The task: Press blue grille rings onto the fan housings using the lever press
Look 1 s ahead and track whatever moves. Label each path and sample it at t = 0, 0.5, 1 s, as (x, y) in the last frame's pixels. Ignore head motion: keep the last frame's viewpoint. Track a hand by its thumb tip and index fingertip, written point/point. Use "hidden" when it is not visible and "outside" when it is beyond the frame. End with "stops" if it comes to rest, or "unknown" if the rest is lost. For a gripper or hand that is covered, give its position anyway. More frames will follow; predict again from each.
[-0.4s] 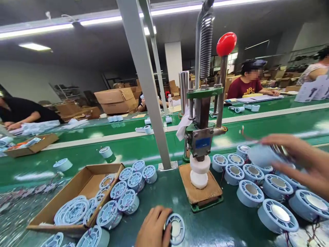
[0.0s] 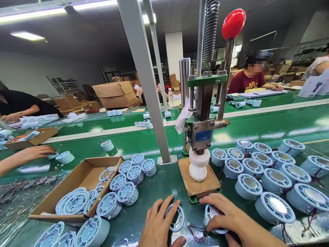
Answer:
blue fan housing with silver disc: (216, 219) (187, 226) (186, 223)
blue grille ring: (175, 218) (187, 221) (186, 219)
left hand: (174, 236)/(179, 204) (185, 234)/(177, 198) (181, 232)/(180, 196)
right hand: (234, 235)/(207, 232) (190, 232)/(188, 200) (190, 236)/(187, 194)

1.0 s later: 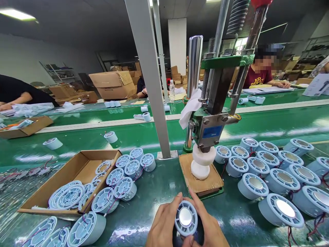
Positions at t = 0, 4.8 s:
left hand: (181, 231)/(181, 195) (143, 224)/(147, 201)
right hand: (189, 235)/(187, 191) (180, 209)/(172, 187)

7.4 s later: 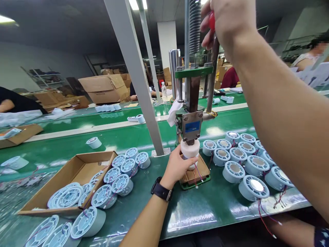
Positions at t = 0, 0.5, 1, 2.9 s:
blue fan housing with wires: hidden hidden (159, 182) (166, 197)
left hand: (196, 159)/(191, 146) (153, 163)/(154, 151) (159, 188)/(161, 170) (88, 180)/(96, 175)

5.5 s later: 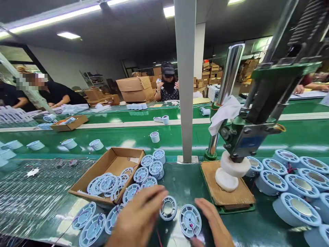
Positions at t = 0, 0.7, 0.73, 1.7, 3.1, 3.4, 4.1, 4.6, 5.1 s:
blue fan housing with wires: (190, 221) (194, 224) (194, 224) (192, 228) (191, 223) (191, 223) (192, 223) (191, 222) (189, 227)
silver metal disc: hidden (197, 218) (198, 217) hidden (190, 219) (191, 220) (192, 220) (191, 220) hidden
left hand: (153, 201)/(164, 191) (175, 221)/(183, 197) (173, 219)/(180, 196) (201, 246)/(185, 203) (192, 235)/(182, 198) (191, 236)/(180, 197) (191, 237)/(181, 198) stops
right hand: (203, 225)/(199, 203) (199, 226)/(189, 203) (199, 222)/(189, 203) (195, 225)/(183, 230) (195, 223)/(187, 223) (195, 224)/(187, 225) (197, 224)/(188, 222) (198, 223)/(188, 221) (200, 230)/(187, 226)

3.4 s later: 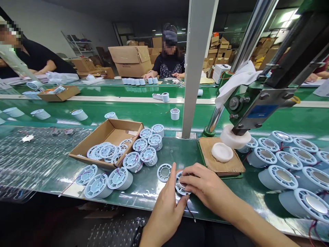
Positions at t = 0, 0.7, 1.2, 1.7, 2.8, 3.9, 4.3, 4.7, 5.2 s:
blue fan housing with wires: (183, 184) (184, 184) (184, 183) (181, 187) (182, 184) (181, 189) (181, 189) (183, 188) (191, 185)
silver metal disc: (183, 182) (184, 182) (184, 181) hidden (182, 181) hidden hidden hidden (191, 183)
left hand: (182, 194)/(174, 165) (182, 195)/(175, 165) (181, 195)/(174, 166) (183, 195)/(174, 166) (180, 195)/(172, 165) (184, 196)/(174, 167) (184, 197)/(175, 167) (184, 198)/(173, 166) (190, 201)/(179, 165)
right hand: (187, 184)/(180, 185) (189, 184)/(180, 183) (190, 183)/(181, 182) (190, 190)/(179, 186) (189, 150)/(201, 175) (190, 190)/(178, 184) (193, 191)/(178, 185) (195, 187)/(186, 190) (195, 186)/(183, 182)

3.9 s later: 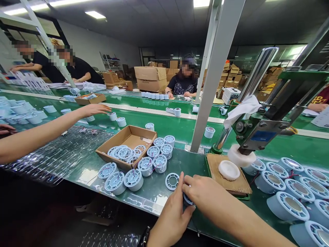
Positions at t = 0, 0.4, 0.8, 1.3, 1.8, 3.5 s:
blue fan housing with wires: (189, 197) (189, 197) (191, 196) (199, 194) (208, 204) (207, 192)
blue grille ring: (173, 181) (173, 181) (173, 181) (173, 181) (179, 181) (205, 188)
silver metal disc: hidden hidden hidden (198, 192) (208, 203) (207, 187)
left hand: (190, 205)/(184, 175) (190, 206)/(184, 175) (190, 206)/(183, 174) (196, 211)/(188, 174) (182, 187)/(179, 168) (207, 196)/(205, 174)
right hand: (197, 200)/(186, 192) (201, 200)/(186, 193) (202, 196)/(194, 198) (202, 195)/(191, 190) (212, 216)/(210, 189) (292, 165)/(285, 131)

